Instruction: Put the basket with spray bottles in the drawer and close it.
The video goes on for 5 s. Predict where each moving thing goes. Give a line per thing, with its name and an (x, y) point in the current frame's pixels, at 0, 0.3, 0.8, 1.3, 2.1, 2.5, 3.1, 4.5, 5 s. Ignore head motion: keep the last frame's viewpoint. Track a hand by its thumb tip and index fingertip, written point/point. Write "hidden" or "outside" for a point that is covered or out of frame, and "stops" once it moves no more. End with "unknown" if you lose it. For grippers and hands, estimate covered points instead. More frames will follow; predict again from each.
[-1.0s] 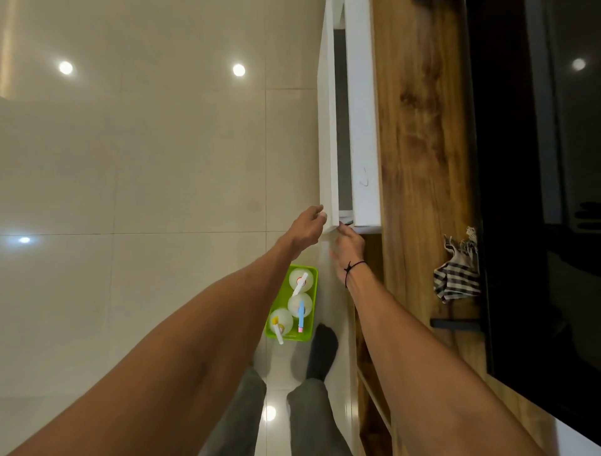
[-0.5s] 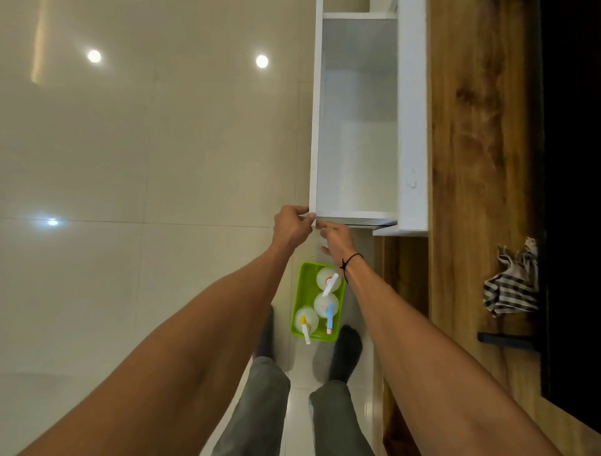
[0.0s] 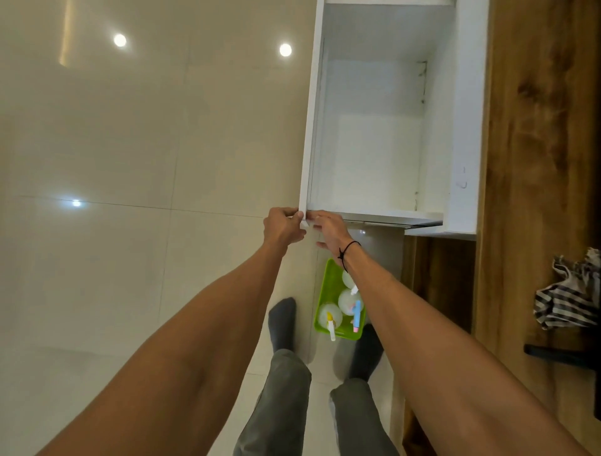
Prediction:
white drawer: (377, 115) (372, 116) (362, 112) (362, 112) (362, 112) (362, 112) (362, 112) (362, 112) (366, 116)
green basket with spray bottles: (342, 301) (342, 301) (342, 301) (342, 301) (353, 302) (374, 268) (382, 145) (367, 113) (367, 113)
left hand: (300, 217)/(297, 214) (287, 213)/(288, 223) (320, 258)/(316, 267) (326, 289)/(312, 278) (322, 299)/(316, 291) (336, 268)/(330, 263) (346, 142)/(343, 143) (340, 99)/(337, 103) (297, 108)/(293, 124)
right hand: (311, 220)/(303, 218) (302, 221)/(292, 217) (373, 254)/(370, 254) (365, 289)/(370, 284) (384, 296)/(385, 281) (412, 255)/(414, 239) (421, 133)/(418, 127) (397, 105)/(404, 103) (371, 119)/(371, 120)

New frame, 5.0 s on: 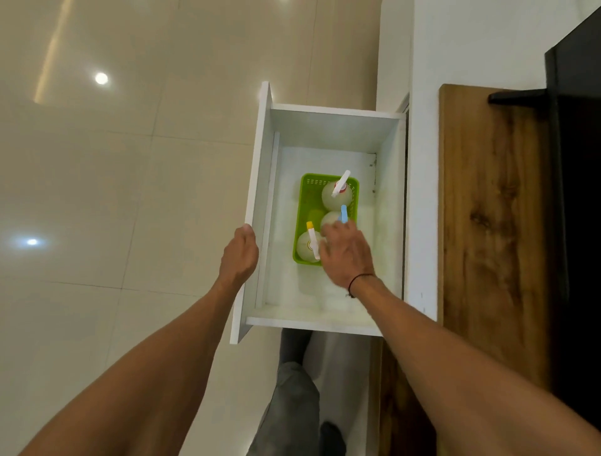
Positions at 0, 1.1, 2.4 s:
white drawer: (324, 221) (361, 224) (404, 221)
left hand: (248, 225)/(247, 231) (324, 215)/(318, 233) (408, 232)/(402, 244)
right hand: (325, 240)/(326, 238) (323, 333)/(308, 290) (395, 340)/(386, 296)

